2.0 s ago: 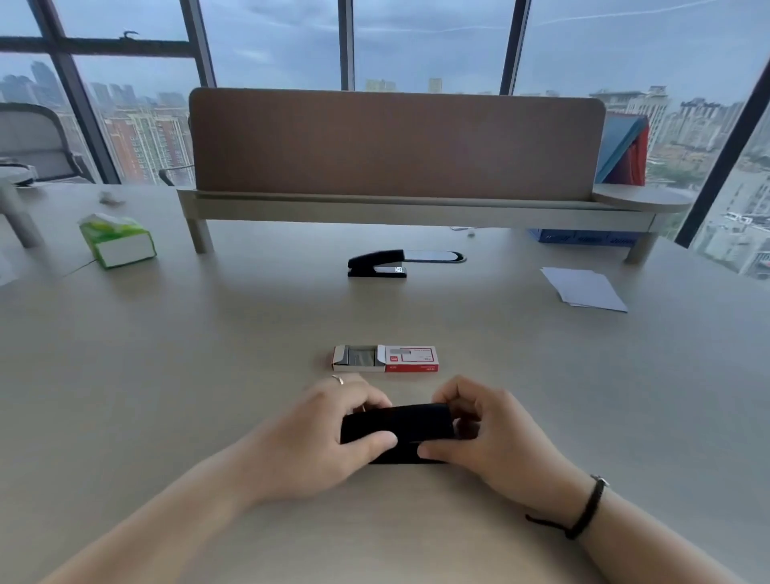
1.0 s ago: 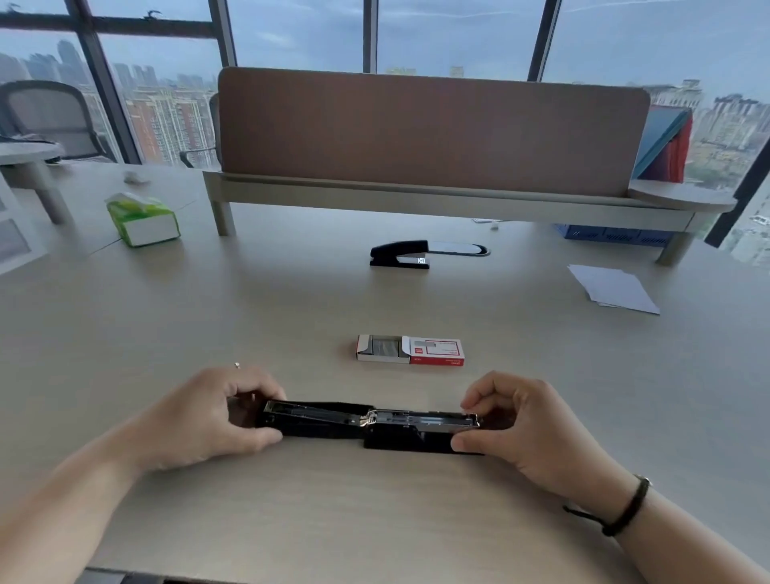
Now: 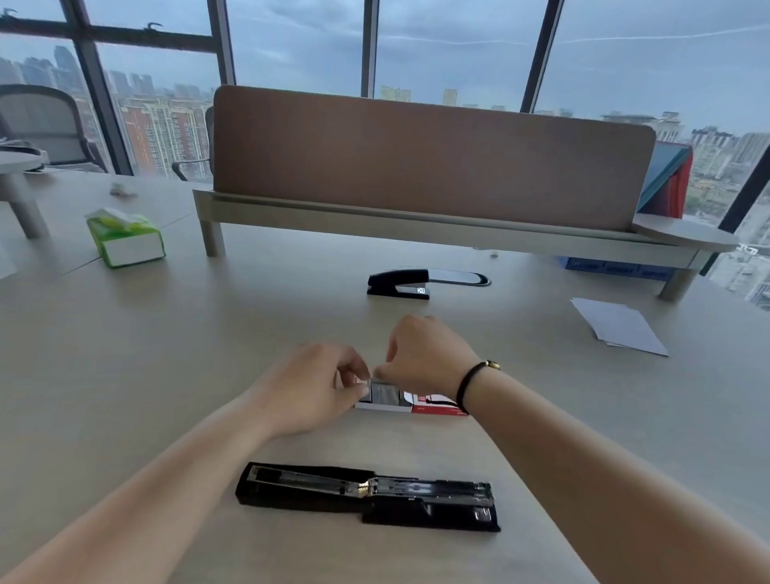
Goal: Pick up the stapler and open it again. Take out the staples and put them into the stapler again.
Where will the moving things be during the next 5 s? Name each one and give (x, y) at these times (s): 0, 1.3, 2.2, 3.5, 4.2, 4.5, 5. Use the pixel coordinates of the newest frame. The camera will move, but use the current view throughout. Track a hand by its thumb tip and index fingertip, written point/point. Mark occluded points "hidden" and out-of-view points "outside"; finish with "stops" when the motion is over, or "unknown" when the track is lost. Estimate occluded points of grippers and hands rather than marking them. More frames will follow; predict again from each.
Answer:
black stapler: (373, 497) (373, 497) (373, 497) (437, 502) (408, 510) (438, 496) (434, 497)
small strip of staples: hidden (442, 430) (459, 496) (467, 491) (467, 491) hidden hidden
left hand: (368, 383)/(366, 380) (450, 449)/(437, 433) (461, 506)/(448, 482) (435, 515)/(474, 474) (362, 494)/(394, 410) (451, 525)/(458, 467) (434, 517)/(429, 488)
right hand: (380, 367)/(396, 370) (437, 419)/(440, 422) (476, 498)/(474, 486) (463, 517)/(466, 492) (449, 525)/(465, 502) (449, 528)/(454, 496) (467, 504)/(462, 484)

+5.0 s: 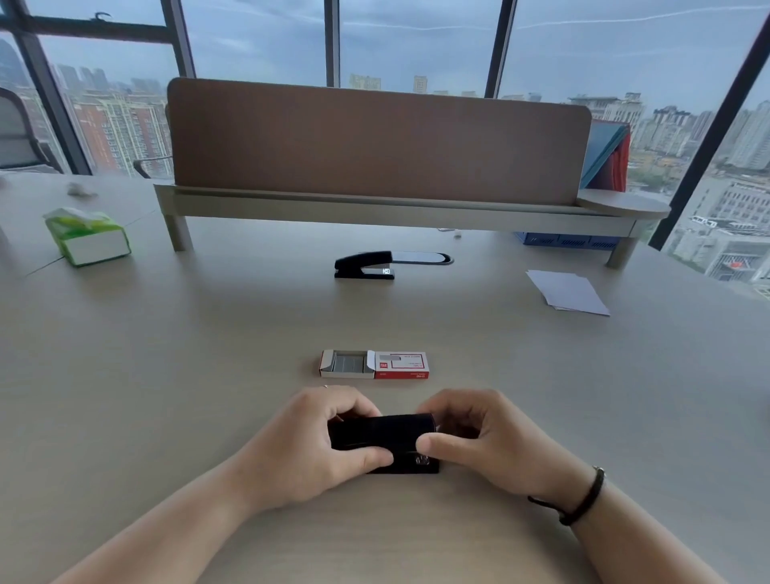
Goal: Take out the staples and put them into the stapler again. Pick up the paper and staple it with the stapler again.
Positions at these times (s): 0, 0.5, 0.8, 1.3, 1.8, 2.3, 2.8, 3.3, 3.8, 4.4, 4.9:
black stapler: (387, 440) (386, 440) (382, 442) (382, 442) (382, 442) (382, 442) (382, 442) (382, 442) (382, 442) (384, 454) (388, 456)
white sheet of paper: (569, 291) (569, 291) (569, 291) (569, 291) (570, 283) (577, 279) (552, 262) (477, 303) (491, 392) (472, 434) (473, 437)
left hand: (388, 457)/(384, 433) (390, 458)/(382, 432) (400, 436)/(398, 393) (519, 285)/(514, 292) (543, 281)/(548, 282) (559, 293)/(558, 285) (531, 272)/(538, 265) (459, 310)/(465, 317) (437, 372)/(425, 382) (455, 380)/(412, 399) (453, 386)/(408, 406)
right hand: (416, 442)/(413, 428) (416, 440)/(413, 428) (426, 432)/(416, 402) (543, 305)/(550, 299) (573, 299)/(579, 295) (574, 298)/(582, 295) (580, 261)/(593, 260) (510, 303)/(498, 316) (508, 396)/(502, 407) (480, 431)/(476, 435) (480, 433)/(478, 437)

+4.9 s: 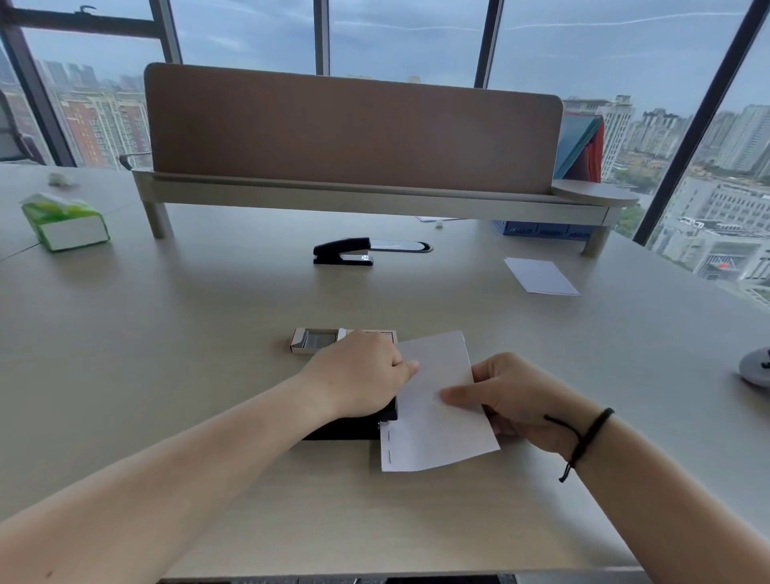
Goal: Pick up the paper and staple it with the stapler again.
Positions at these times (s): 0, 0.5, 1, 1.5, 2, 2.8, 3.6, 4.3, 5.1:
black stapler: (353, 424) (359, 434) (369, 447) (367, 434) (360, 422) (360, 422) (360, 422) (360, 422) hidden
white sheet of paper: (433, 403) (435, 408) (434, 408) (435, 405) (446, 385) (388, 288) (364, 291) (598, 293) outside
left hand: (416, 357)/(370, 374) (401, 358)/(374, 380) (402, 360)/(378, 384) (409, 335)/(372, 376) (390, 308)/(366, 345) (350, 311)/(346, 315) (340, 299)/(337, 311) (526, 314)/(527, 326) outside
right hand: (440, 399)/(439, 403) (446, 391)/(442, 408) (449, 385)/(444, 409) (446, 386)/(443, 407) (463, 379)/(458, 394) (427, 297)/(414, 309) (407, 308)/(423, 332) (639, 323)/(600, 338) outside

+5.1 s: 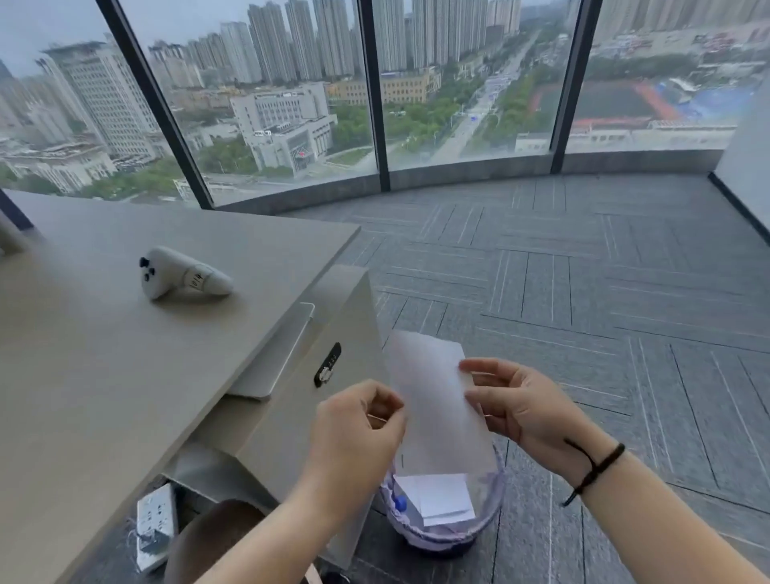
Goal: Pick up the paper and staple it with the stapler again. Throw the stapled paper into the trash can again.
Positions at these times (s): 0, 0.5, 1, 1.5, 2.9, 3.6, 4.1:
white sheet of paper: (436, 403) (438, 459) (435, 469) (421, 462) hidden hidden hidden
left hand: (404, 414)/(408, 417) (406, 466)/(411, 466) (402, 461)/(405, 462) (390, 412)/(396, 418) unknown
right hand: (466, 398)/(457, 373) (473, 479)/(456, 461) (453, 467)/(450, 453) (411, 416)/(409, 405) unknown

